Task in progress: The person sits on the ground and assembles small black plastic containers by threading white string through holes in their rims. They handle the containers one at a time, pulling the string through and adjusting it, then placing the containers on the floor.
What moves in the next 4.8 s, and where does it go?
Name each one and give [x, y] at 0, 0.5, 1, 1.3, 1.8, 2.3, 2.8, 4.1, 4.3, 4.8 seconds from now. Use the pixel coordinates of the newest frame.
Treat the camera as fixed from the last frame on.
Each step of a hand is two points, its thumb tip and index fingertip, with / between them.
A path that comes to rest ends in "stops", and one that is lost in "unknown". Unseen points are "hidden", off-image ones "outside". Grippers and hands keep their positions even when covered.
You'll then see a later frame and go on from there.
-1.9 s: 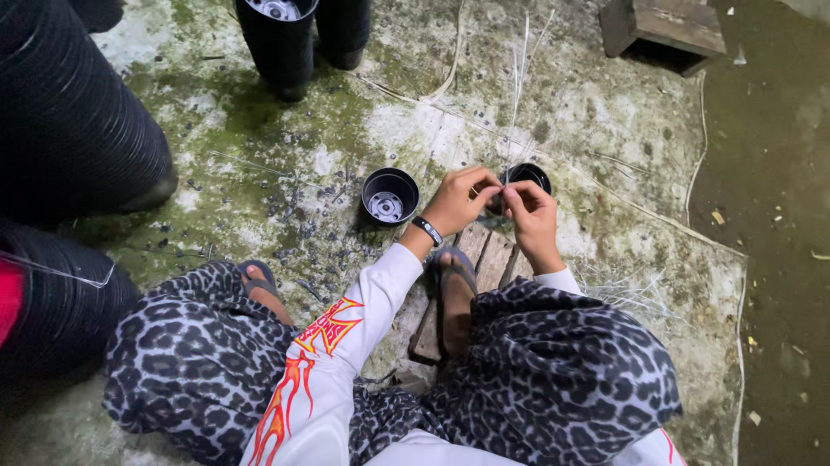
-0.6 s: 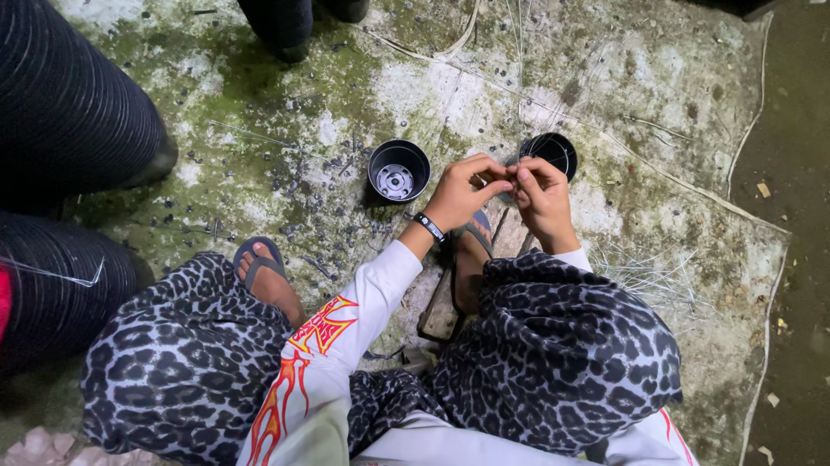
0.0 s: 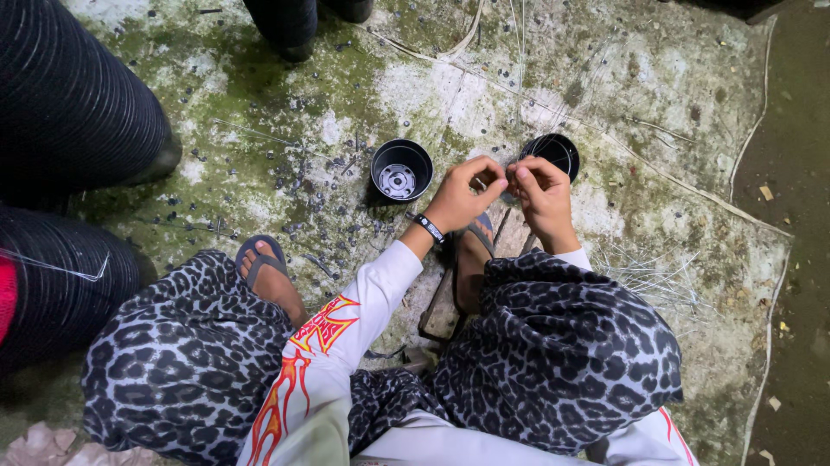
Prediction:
thin white wire hanger: [519, 129] [533, 123] [453, 114] [452, 120] [433, 118] [427, 114] [415, 117] [432, 124] [458, 135] [532, 134]
left hand: [503, 183]/[498, 180] [480, 197]/[473, 193] [483, 154]/[484, 154] [490, 169]/[492, 162] [477, 154]/[475, 159] [453, 136]/[455, 139] [414, 112]/[415, 117] [364, 96]/[372, 96] [392, 109]/[401, 109] [434, 81]/[441, 90]
right hand: [520, 170]/[516, 170] [526, 164]/[519, 166] [497, 184]/[485, 189] [503, 176]/[493, 187] [497, 180]/[494, 186] [491, 190]/[492, 190] [502, 194]/[502, 196] [549, 168]/[544, 175] [568, 160]/[567, 161] [653, 175]/[656, 164]

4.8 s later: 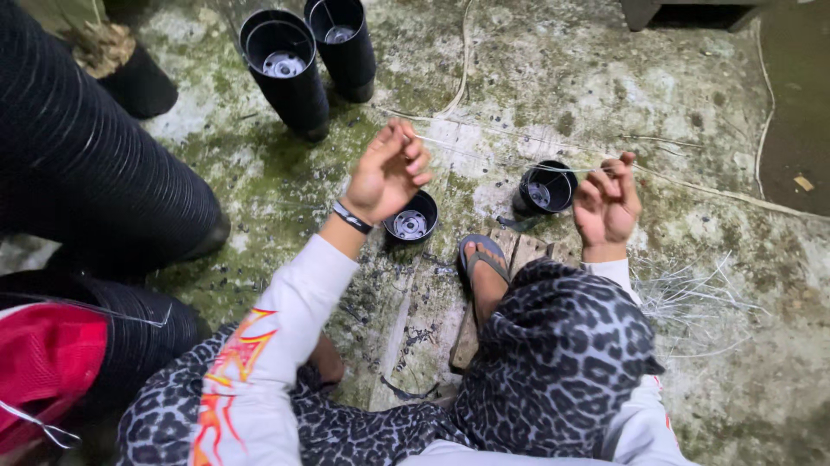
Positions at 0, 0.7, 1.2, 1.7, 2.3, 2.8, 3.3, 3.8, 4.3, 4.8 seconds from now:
thin white wire hanger: [499, 158] [478, 291] [492, 273] [490, 265] [470, 195] [405, 201] [308, 172] [288, 172] [254, 174] [332, 215]
left hand: [398, 132]/[405, 138] [360, 354]/[353, 366] [368, 397]/[364, 397] [348, 390]/[342, 396] [309, 307]/[329, 269] [403, 218]/[411, 205] [302, 164]/[312, 164] [284, 185]/[290, 173] [261, 194]/[262, 176] [317, 221]/[322, 202]
right hand: [632, 172]/[633, 161] [646, 183]/[638, 194] [593, 157]/[598, 166] [593, 192]/[602, 195] [541, 159]/[551, 142] [412, 173]/[411, 139] [472, 160]/[451, 135] [622, 127]/[604, 118] [275, 211]/[274, 187] [339, 236]/[341, 233]

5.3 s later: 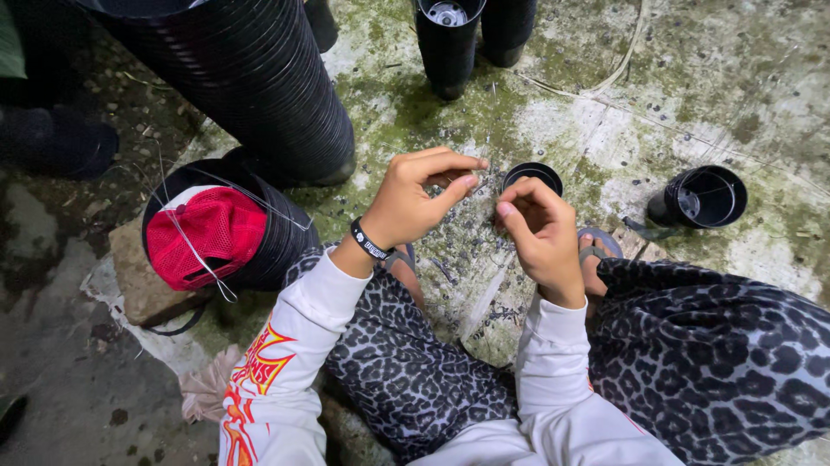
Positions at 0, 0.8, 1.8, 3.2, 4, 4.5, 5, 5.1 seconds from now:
thin white wire hanger: [490, 175] [491, 182] [486, 180] [456, 179] [442, 176] [458, 174] stops
left hand: [473, 181]/[481, 163] [478, 189]/[489, 173] [475, 186]/[485, 169] [430, 194]/[432, 176] [432, 192]/[430, 187] [435, 188]/[431, 182] [436, 194]/[444, 185] [435, 196]/[443, 190]
right hand: [500, 206]/[501, 205] [483, 206]/[485, 208] [482, 203]/[485, 205] [463, 202]/[465, 198] [454, 205]/[461, 190] [467, 202]/[470, 199] [464, 204]/[456, 204] [467, 203]/[458, 204]

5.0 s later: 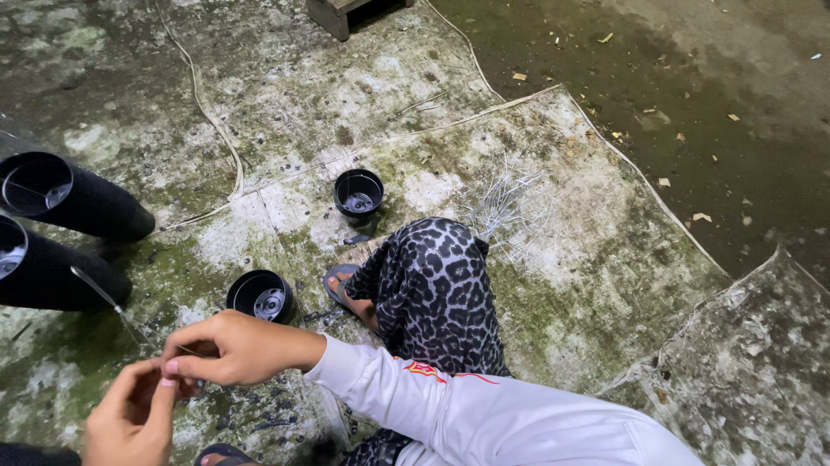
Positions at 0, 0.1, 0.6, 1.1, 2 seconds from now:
thin white wire hanger: [158, 356] [159, 355] [176, 332] [194, 308] [177, 328]
left hand: [169, 377]/[171, 362] [172, 378]/[177, 366] [151, 365]/[160, 360] [177, 325]/[171, 310] [158, 325]/[157, 320]
right hand: [174, 371]/[173, 376] [175, 368]/[174, 375] [203, 333]/[201, 334] [220, 338]/[229, 343] [226, 317]/[222, 323]

